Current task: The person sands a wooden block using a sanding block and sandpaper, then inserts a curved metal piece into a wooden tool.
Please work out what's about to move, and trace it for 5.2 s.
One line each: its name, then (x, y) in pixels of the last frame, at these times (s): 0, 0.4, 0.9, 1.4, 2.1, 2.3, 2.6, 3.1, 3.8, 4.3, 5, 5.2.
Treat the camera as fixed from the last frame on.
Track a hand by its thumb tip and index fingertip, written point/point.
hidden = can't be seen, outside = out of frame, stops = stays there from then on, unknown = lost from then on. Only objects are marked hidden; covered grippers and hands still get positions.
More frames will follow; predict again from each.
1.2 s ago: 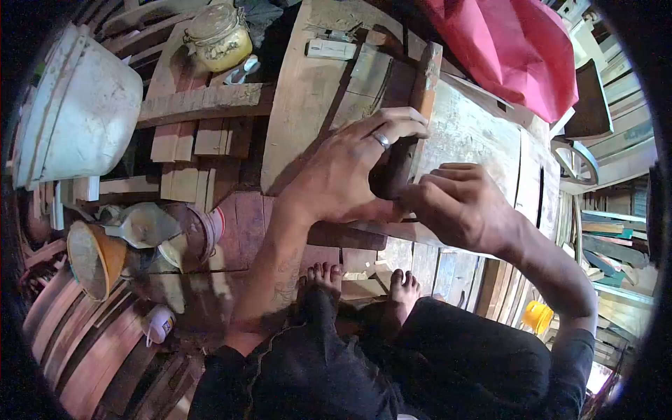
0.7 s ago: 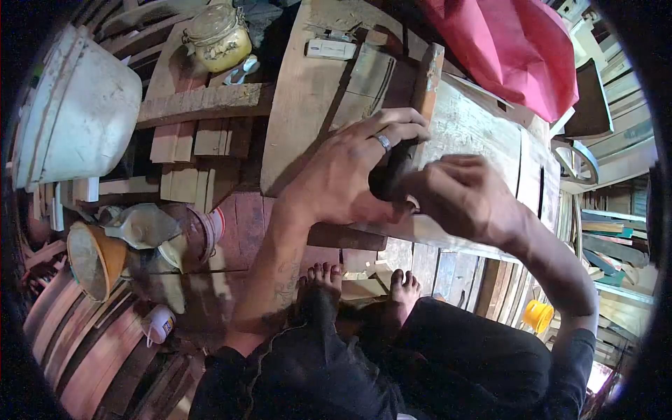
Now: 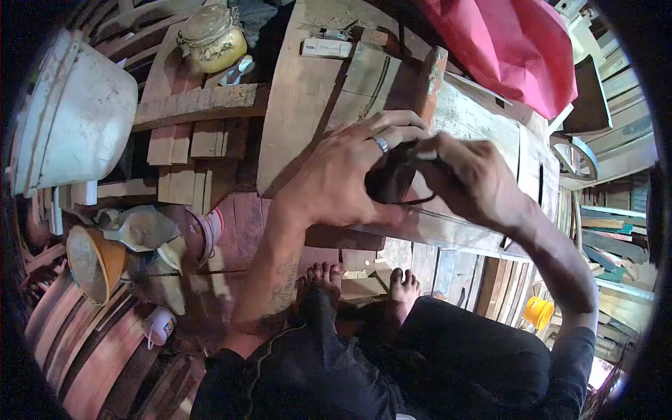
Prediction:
curved metal piece: (433, 192) (422, 230) (422, 226) (429, 212) (439, 187) (439, 188) (438, 190) (439, 189) (445, 164) (445, 156) (434, 159) (443, 135)
left hand: (398, 215)/(423, 135) (398, 218)/(425, 135) (398, 212)/(424, 133) (396, 211)/(423, 132) (394, 208)/(421, 132) (398, 199)/(424, 136) (400, 200)/(422, 135) (394, 208)/(424, 134) (404, 219)/(423, 124) unknown
right hand: (426, 170)/(422, 158) (416, 204)/(408, 198) (422, 203)/(413, 196) (421, 190)/(422, 181) (431, 165)/(432, 157) (422, 181)/(424, 175) (429, 174)/(427, 164) (431, 196)/(426, 175) (430, 198)/(424, 183) (436, 193)/(418, 173) (434, 198)/(415, 180) (442, 169)/(424, 142)

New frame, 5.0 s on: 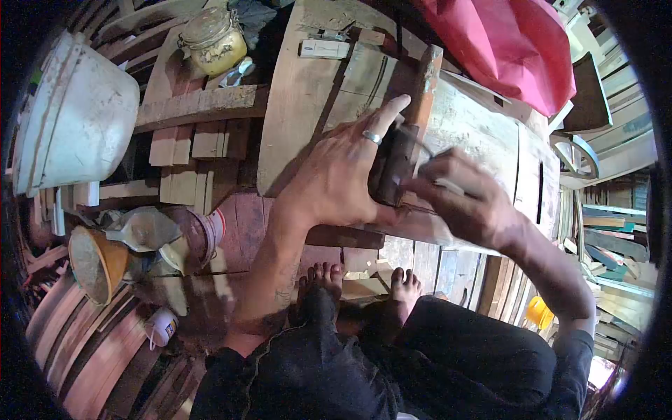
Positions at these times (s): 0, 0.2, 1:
curved metal piece: (432, 156) (440, 133) (442, 134)
right hand: (432, 195)/(412, 177) (440, 166)/(421, 140) (437, 168)/(414, 150)

